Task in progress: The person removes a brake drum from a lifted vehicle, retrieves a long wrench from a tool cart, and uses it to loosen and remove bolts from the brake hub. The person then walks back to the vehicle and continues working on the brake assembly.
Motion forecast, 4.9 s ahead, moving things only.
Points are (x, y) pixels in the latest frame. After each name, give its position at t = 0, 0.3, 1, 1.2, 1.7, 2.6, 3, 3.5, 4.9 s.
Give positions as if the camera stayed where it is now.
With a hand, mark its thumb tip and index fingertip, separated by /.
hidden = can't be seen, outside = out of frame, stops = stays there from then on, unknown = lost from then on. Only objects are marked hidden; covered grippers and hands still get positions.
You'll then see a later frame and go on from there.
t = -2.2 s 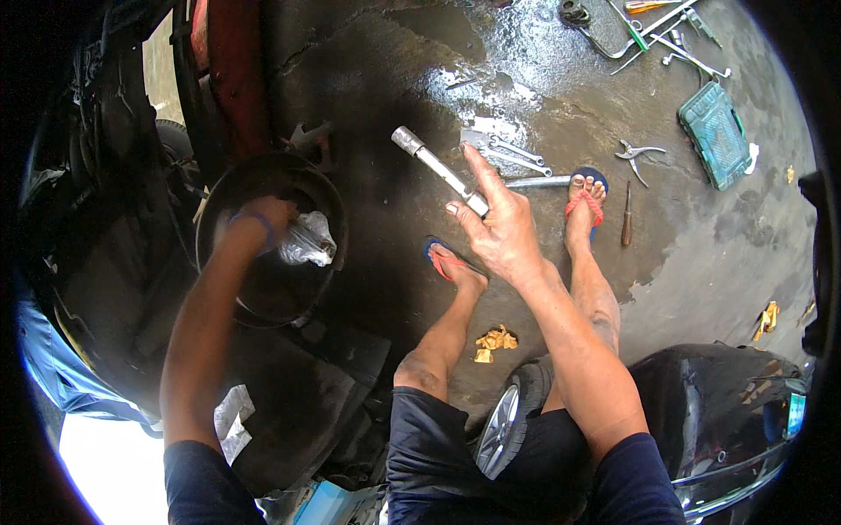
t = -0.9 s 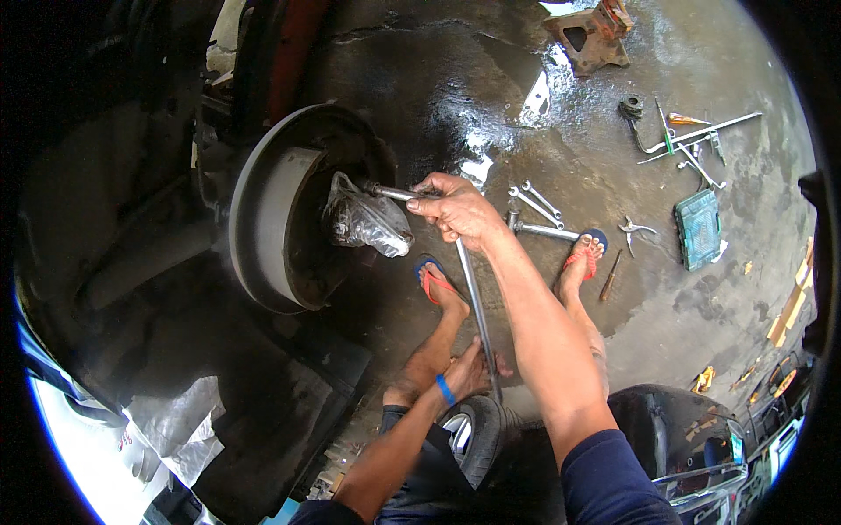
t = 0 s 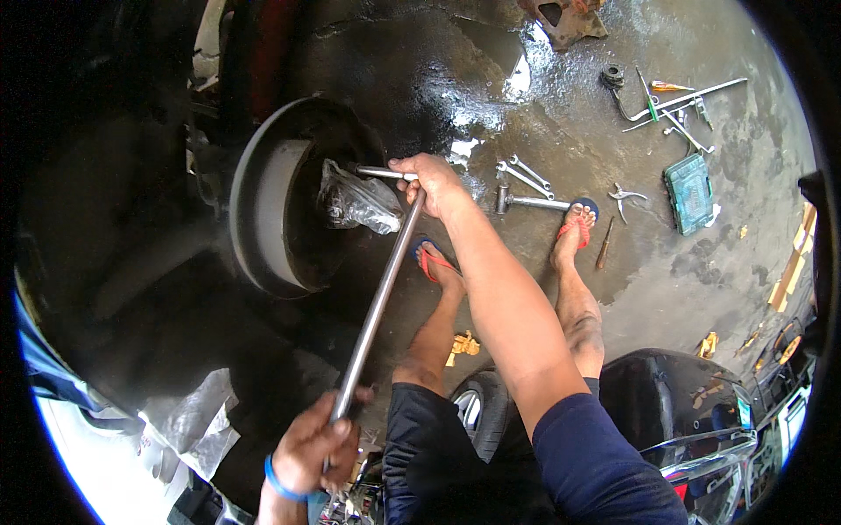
long chrome L-shaped socket wrench (breaker bar): (388, 282) (379, 276) (397, 266) (400, 254) (398, 276) (380, 277) (396, 254) (412, 245) (430, 224)
left hand: (355, 429)/(369, 399) (354, 392)/(357, 385) (378, 391)/(364, 386) (364, 371)/(354, 368) (380, 384)/(379, 379) (358, 391)/(351, 383) (365, 376)/(354, 367) (380, 366)/(373, 353) (415, 324)/(405, 313)
right hand: (394, 161)/(399, 171) (406, 156)/(407, 165) (348, 342)/(368, 318) (355, 306)/(369, 303) (428, 194)/(423, 202) (385, 187)/(434, 183) (352, 303)/(362, 299) (389, 292)/(390, 285) (405, 255)/(426, 223)

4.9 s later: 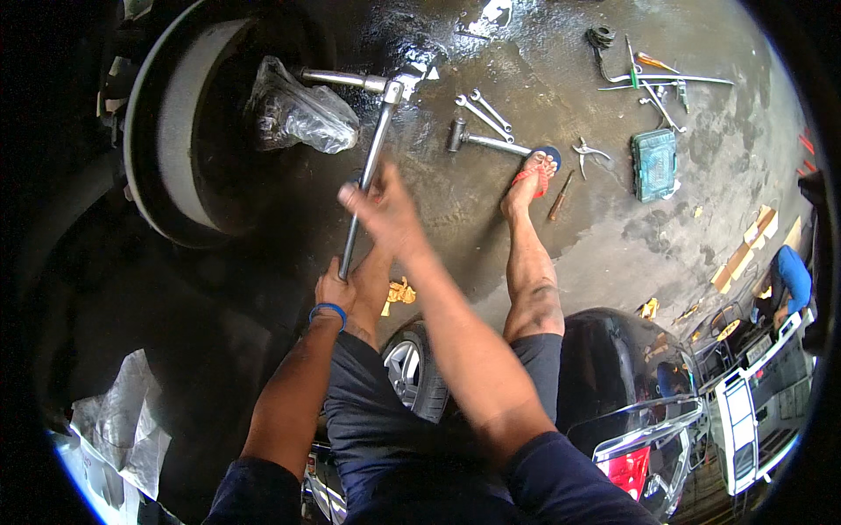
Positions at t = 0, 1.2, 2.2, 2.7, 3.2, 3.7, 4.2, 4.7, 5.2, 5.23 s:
long chrome L-shaped socket wrench (breaker bar): (373, 157) (417, 83) (386, 260) (406, 271) (399, 275) (373, 288) (366, 247) (366, 236) (361, 232) (359, 232)
left hand: (352, 272)/(340, 259) (449, 125)/(435, 122) (385, 365)/(377, 351) (400, 368)/(388, 345) (407, 376)/(394, 350) (369, 437)/(353, 383) (364, 330)/(357, 328) (356, 307)/(353, 311) stops
right hand: (351, 187)/(378, 150) (389, 91)/(396, 70) (378, 122)/(368, 132) (400, 115)/(384, 130) (375, 128)/(364, 140) (364, 129)/(358, 139) stops

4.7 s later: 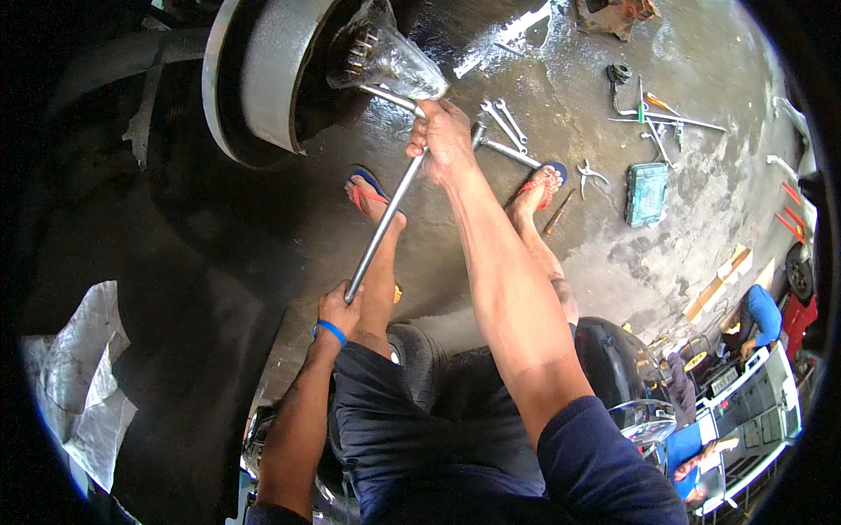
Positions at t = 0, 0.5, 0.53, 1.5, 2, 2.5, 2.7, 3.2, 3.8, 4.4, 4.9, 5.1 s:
long chrome L-shaped socket wrench (breaker bar): (393, 207) (387, 204) (386, 203) (400, 179) (404, 177) (400, 178) (405, 175) (427, 135) (438, 123) (387, 189) (202, 199) (357, 203)
left hand: (359, 288)/(354, 293) (358, 283)/(351, 288) (358, 282)/(352, 287) (372, 236)/(368, 233) (382, 228)/(376, 224) (380, 210)/(375, 206) (383, 206)/(377, 198) (419, 138)/(417, 139) (446, 125)/(443, 132) (387, 237)/(368, 236) (370, 250)/(359, 239) (355, 260)/(345, 243)
right hand: (419, 99)/(420, 108) (420, 95)/(418, 106) (419, 95)/(418, 105) (406, 93)/(411, 107) (402, 97)/(408, 105) (407, 113)/(408, 114) (407, 112)/(414, 118) (413, 104)/(418, 95) (412, 94)/(417, 84) (418, 69)/(409, 83) (408, 68)/(393, 83) (407, 71)/(394, 87)

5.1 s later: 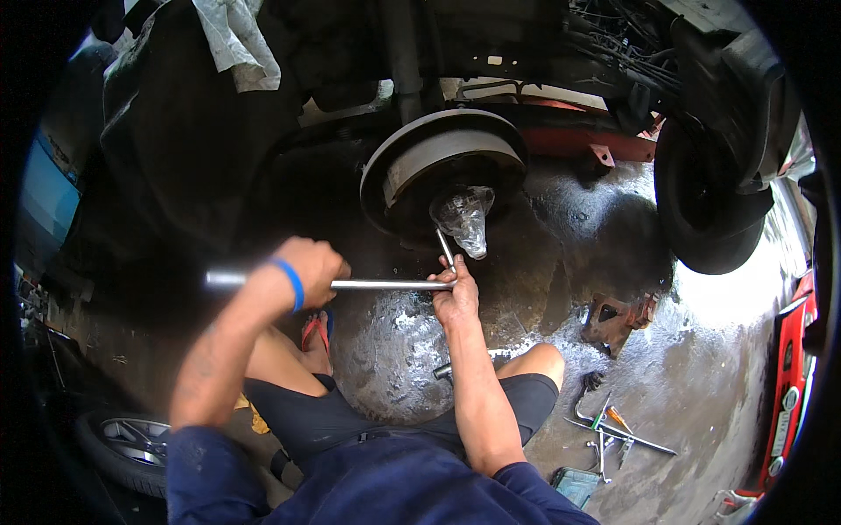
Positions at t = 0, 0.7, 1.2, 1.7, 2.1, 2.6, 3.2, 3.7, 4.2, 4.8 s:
long chrome L-shaped socket wrench (breaker bar): (361, 283) (429, 322) (427, 320) (371, 306) (351, 268) (355, 279) (361, 275) (370, 295) (365, 274) (372, 299)
left hand: (329, 293)/(337, 279) (421, 343)/(410, 340) (383, 326)/(382, 309) (284, 358)/(291, 327) (231, 286)/(258, 246) (236, 308)/(235, 291) (273, 296)/(275, 289) (279, 344)/(268, 338) (280, 334)/(275, 332) (288, 328)/(286, 322)
right hand: (461, 256)/(445, 259) (452, 272)/(458, 268) (551, 308)/(538, 300) (462, 240)/(446, 241) (458, 230)/(439, 230) (451, 230)/(442, 233) (444, 226)/(437, 228) (442, 228)/(435, 231) (439, 219)/(431, 220) (441, 233)/(440, 235)

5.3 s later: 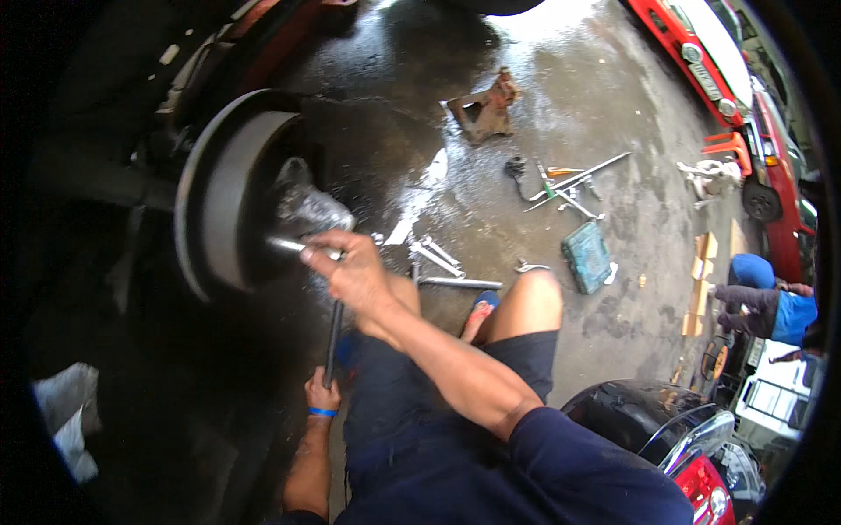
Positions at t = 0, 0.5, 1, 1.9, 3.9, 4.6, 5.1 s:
long chrome L-shaped socket wrench (breaker bar): (335, 325) (333, 335) (336, 358) (312, 364) (451, 318) (453, 320) (461, 292)
left hand: (330, 379)/(325, 373) (339, 356)/(336, 358) (338, 450)/(327, 459) (318, 485)/(311, 497) (368, 389)/(360, 367) (394, 413)/(387, 399) (355, 448)/(347, 437)
right hand: (306, 254)/(308, 244) (305, 264)/(305, 249) (322, 264)/(319, 264) (298, 251)/(301, 262) (470, 276)/(494, 264) (478, 303)/(502, 287) (464, 328)/(479, 303)

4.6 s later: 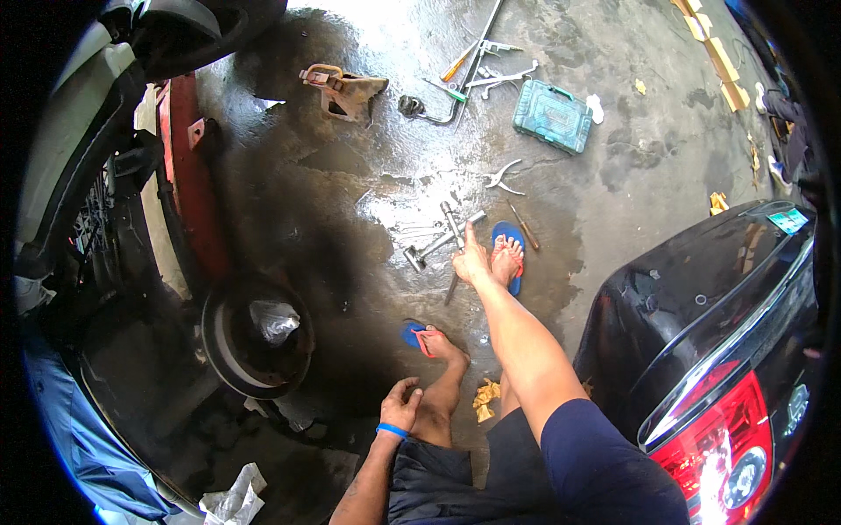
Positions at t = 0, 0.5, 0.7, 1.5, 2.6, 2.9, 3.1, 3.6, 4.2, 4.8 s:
long chrome L-shaped socket wrench (breaker bar): (453, 278) (445, 251) (445, 251) (445, 251) (445, 251) (445, 251) (445, 251) (445, 251) (445, 251) hidden
left hand: (419, 392)/(415, 382) (412, 424)/(409, 417) (395, 431)/(394, 427) (331, 294)/(331, 286) outside outside (642, 1)/(633, 4) outside outside outside
right hand: (456, 257)/(472, 224) (459, 284)/(463, 252) (470, 319)/(478, 293) (609, 258)/(629, 221) (646, 284)/(656, 283) (667, 251)/(665, 258) (729, 206)/(724, 214) (784, 127)/(783, 124) unknown

